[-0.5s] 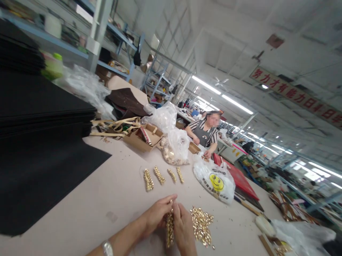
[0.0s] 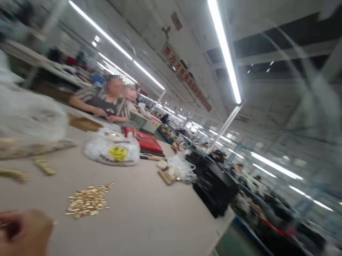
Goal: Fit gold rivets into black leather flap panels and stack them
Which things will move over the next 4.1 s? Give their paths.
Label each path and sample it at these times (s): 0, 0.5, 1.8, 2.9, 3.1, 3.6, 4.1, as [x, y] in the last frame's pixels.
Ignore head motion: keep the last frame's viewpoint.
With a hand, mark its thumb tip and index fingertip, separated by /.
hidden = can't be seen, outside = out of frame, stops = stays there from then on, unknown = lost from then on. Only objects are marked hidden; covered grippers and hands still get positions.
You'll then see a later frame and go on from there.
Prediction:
bunch of gold rivet strips: outside [21, 251] [5, 243] hidden hidden outside outside

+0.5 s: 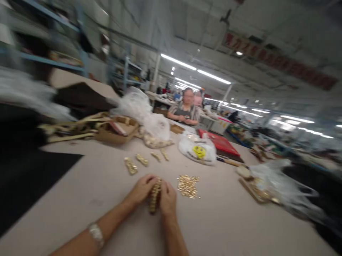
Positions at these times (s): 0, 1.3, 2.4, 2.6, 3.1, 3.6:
bunch of gold rivet strips: [155, 196] [151, 188] hidden hidden [148, 196] [151, 197]
left hand: [157, 176]/[158, 177] [154, 181]/[156, 183] [150, 179]/[148, 188] [150, 179]/[148, 188] [142, 174]/[143, 183] [152, 178]/[147, 182]
right hand: [158, 181]/[155, 180] [160, 181]/[159, 178] [153, 182]/[149, 188] [154, 182]/[150, 190] [151, 182]/[154, 180] [160, 177]/[166, 175]

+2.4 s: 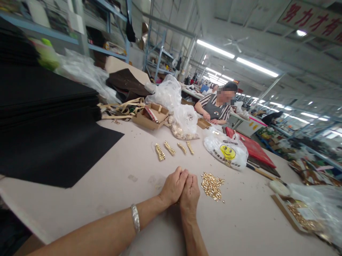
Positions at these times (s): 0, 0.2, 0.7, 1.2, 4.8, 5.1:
red keypad mobile phone: [151, 114] [151, 114] [151, 114] [151, 114] [164, 146] [169, 147]
bunch of gold rivet strips: hidden hidden [181, 186] [184, 188] [155, 177] [155, 177]
left hand: [186, 171]/[183, 179] [186, 171]/[183, 179] [178, 164]/[178, 172] [187, 171]/[181, 173] [166, 140]/[168, 141] [166, 141]/[166, 139]
right hand: [189, 175]/[184, 179] [190, 175]/[184, 181] [187, 174]/[186, 172] [195, 172]/[198, 170] [163, 165]/[160, 170] [163, 165]/[160, 170]

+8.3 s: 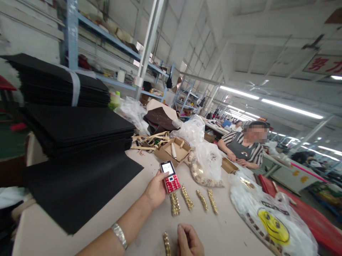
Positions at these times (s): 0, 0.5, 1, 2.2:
red keypad mobile phone: [170, 177] [177, 174] [173, 168] [176, 165]
left hand: [171, 174]/[171, 169] [169, 169]/[171, 162] [175, 165]/[169, 155] [179, 168]/[171, 157]

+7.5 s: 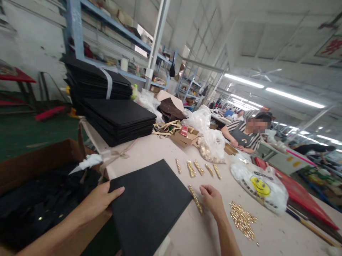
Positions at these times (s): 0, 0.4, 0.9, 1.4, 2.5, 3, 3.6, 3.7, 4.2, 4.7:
black leather flap panel: [148, 205] [155, 209] [155, 202] [155, 202] [155, 202] [155, 202] [155, 202] [155, 202] [157, 206] [161, 207]
bunch of gold rivet strips: [196, 199] [198, 197] [205, 225] [223, 247] [187, 243] [180, 236] [123, 241] [109, 240] [130, 221] hidden
left hand: [129, 186]/[125, 188] [130, 191]/[130, 185] [171, 241]/[178, 202] [223, 244]/outside [182, 245]/[185, 248] [173, 243]/[178, 243] [138, 236]/[134, 241] [127, 231]/[126, 237] [147, 219]/[149, 206] [151, 209]/[152, 211]
right hand: [200, 187]/[200, 191] [204, 204]/[203, 208] [213, 230]/[208, 232] [222, 255]/[220, 239] [196, 250]/[188, 247] [186, 240]/[179, 237] [167, 213]/[168, 212] [163, 208]/[163, 210] [154, 205]/[158, 208] [155, 202]/[158, 206]

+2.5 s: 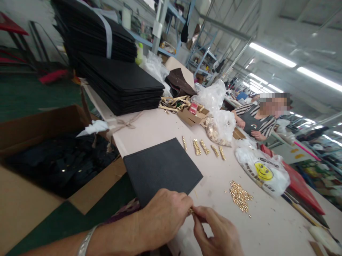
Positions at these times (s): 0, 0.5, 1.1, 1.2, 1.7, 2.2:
black leather flap panel: [162, 171] [162, 171] [162, 171] [162, 171] [163, 176] [166, 178]
bunch of gold rivet strips: [190, 210] [184, 204] [130, 201] [117, 198] [137, 186] hidden
left hand: [186, 212]/[188, 214] [177, 209]/[181, 209] [144, 199]/[140, 202] [133, 193]/[133, 197] [153, 187]/[155, 175] [157, 178]/[157, 180]
right hand: [198, 218]/[191, 214] [190, 209]/[183, 205] [172, 184]/[172, 182] [168, 179]/[168, 180] [159, 175]/[163, 177] [161, 173]/[163, 176]

